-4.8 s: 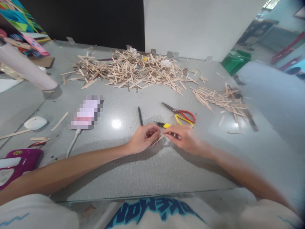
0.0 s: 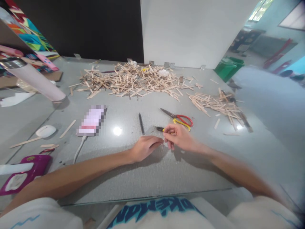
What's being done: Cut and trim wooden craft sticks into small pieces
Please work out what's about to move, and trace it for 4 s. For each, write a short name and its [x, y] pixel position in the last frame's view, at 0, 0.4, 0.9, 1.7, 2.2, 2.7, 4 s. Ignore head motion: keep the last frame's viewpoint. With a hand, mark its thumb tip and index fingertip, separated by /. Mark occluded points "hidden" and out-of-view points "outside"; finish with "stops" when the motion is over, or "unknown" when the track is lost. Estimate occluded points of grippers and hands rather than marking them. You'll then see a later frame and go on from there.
wooden craft stick: [163, 141] [162, 141] [159, 143] [156, 124] [163, 105] [168, 107] [180, 129]
scissors with red and yellow handles: [174, 116] [174, 116] [174, 116] [175, 117] [184, 112] [183, 131] [181, 138]
left hand: [161, 142]/[162, 144] [158, 144]/[159, 146] [156, 140]/[156, 142] [160, 128]/[160, 125] [167, 110]/[167, 116] [168, 110]/[167, 121] [178, 131]/[178, 144]
right hand: [161, 136]/[165, 136] [159, 135]/[164, 136] [158, 137]/[163, 138] [179, 123]/[182, 123] [188, 119]/[189, 116] [185, 136]/[173, 141] [179, 153]/[169, 146]

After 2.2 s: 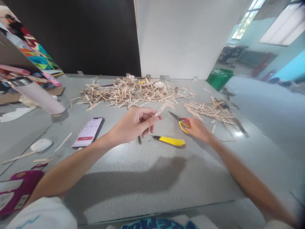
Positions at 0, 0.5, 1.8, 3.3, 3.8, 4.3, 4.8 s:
wooden craft stick: [157, 114] [161, 116] [173, 136] [173, 139] stops
scissors with red and yellow handles: [181, 120] [177, 138] [175, 146] [175, 148] [175, 149] stops
left hand: [160, 119]/[160, 125] [161, 118]/[161, 130] [172, 139]/[172, 152] [174, 143]/[174, 155] [174, 143]/[174, 157] [171, 144]/[169, 158] [170, 145]/[166, 158]
right hand: [185, 127]/[185, 124] [179, 144]/[169, 149] [174, 161]/[165, 154] [177, 167]/[164, 160] [178, 172]/[164, 157] [173, 163]/[168, 165] [171, 161]/[172, 168]

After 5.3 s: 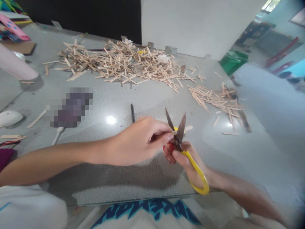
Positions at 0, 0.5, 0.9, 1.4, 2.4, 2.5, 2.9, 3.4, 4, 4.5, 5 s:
wooden craft stick: [176, 132] [176, 132] [177, 132] [179, 125] [177, 132] stops
left hand: [174, 136]/[169, 152] [175, 136]/[172, 152] [176, 136]/[172, 153] [177, 128]/[173, 144] [177, 136]/[175, 149] [176, 137]/[176, 150] [175, 138]/[174, 154] [175, 138]/[168, 154] [174, 138]/[165, 153] [176, 139]/[169, 154] [175, 139]/[169, 154]
right hand: [170, 152]/[169, 160] [170, 151]/[169, 159] [169, 151]/[169, 159] [175, 155]/[163, 156] [171, 164]/[167, 157] [172, 166]/[168, 158] [171, 167]/[172, 160] [168, 155]/[165, 157] [167, 154]/[167, 161] stops

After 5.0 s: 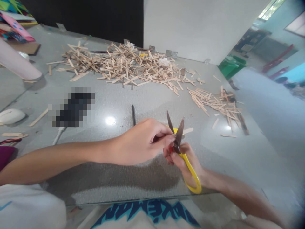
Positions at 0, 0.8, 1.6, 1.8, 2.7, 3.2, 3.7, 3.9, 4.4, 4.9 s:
wooden craft stick: [177, 135] [175, 113] [172, 110] [172, 110] [164, 100] [163, 100] [164, 106] [165, 106] [155, 94] [157, 94]
scissors with red and yellow handles: [177, 147] [176, 143] [177, 142] [178, 142] [175, 134] [177, 134] [175, 137] [175, 136] [174, 135] [174, 135]
left hand: [176, 139]/[170, 153] [175, 118]/[170, 133] [172, 115]/[166, 132] [174, 119]/[165, 131] [171, 105]/[170, 104] [164, 103]/[167, 103] [167, 110]/[170, 108] [165, 108]/[169, 109] [154, 97]/[158, 104] [161, 97]/[149, 110]
right hand: [168, 153]/[168, 160] [169, 155]/[160, 150] [168, 150]/[177, 163] [169, 149]/[182, 162] [168, 140]/[177, 147] [168, 140]/[178, 151] [169, 142]/[184, 152] [170, 141]/[184, 152] [169, 141]/[181, 150] [167, 140]/[182, 149]

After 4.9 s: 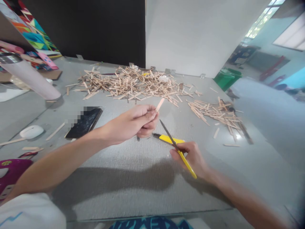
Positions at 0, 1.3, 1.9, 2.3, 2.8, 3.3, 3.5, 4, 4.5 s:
wooden craft stick: [157, 109] [163, 120] [166, 124] [166, 122] [157, 109] [159, 119] [160, 121] [160, 121] [163, 121]
left hand: [160, 112]/[151, 123] [165, 125]/[169, 121] [168, 130]/[173, 127] [167, 125]/[173, 124] [160, 115]/[163, 119] [161, 124]/[164, 124] [162, 126]/[166, 126] [163, 126]/[167, 126] [167, 125]/[168, 125]
right hand: [169, 151]/[184, 159] [171, 153]/[186, 161] [172, 158]/[185, 166] [170, 159]/[185, 169] [169, 154]/[175, 165] [169, 154]/[181, 164] [169, 155]/[183, 164] [169, 154]/[185, 162] [170, 155]/[184, 165]

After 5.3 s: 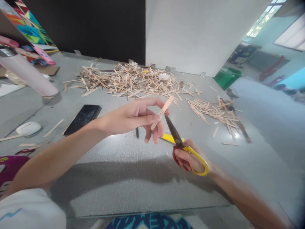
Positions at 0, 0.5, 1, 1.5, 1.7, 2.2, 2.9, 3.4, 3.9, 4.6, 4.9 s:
wooden craft stick: [162, 113] [162, 117] [163, 118] [167, 120] [167, 119] [161, 109] [163, 113] [163, 114] [161, 113] [146, 108] [149, 108]
scissors with red and yellow handles: [179, 142] [176, 142] [177, 143] [178, 148] [178, 147] [179, 137] [176, 145] [175, 146] [173, 143] [165, 133] [166, 134]
left hand: [167, 120]/[167, 117] [166, 123]/[171, 117] [168, 126]/[172, 119] [169, 123]/[175, 121] [171, 124]/[175, 120] [166, 114]/[166, 110] [164, 120]/[164, 115] [161, 125]/[165, 118] [160, 124]/[162, 117] [153, 98]/[152, 113] [154, 101]/[153, 115]
right hand: [171, 151]/[184, 165] [169, 152]/[182, 161] [170, 152]/[182, 159] [170, 156]/[184, 163] [169, 158]/[184, 169] [174, 148]/[180, 165] [172, 153]/[179, 173] [170, 153]/[177, 176] [165, 150]/[175, 171] [159, 142]/[177, 161] [160, 142]/[179, 162]

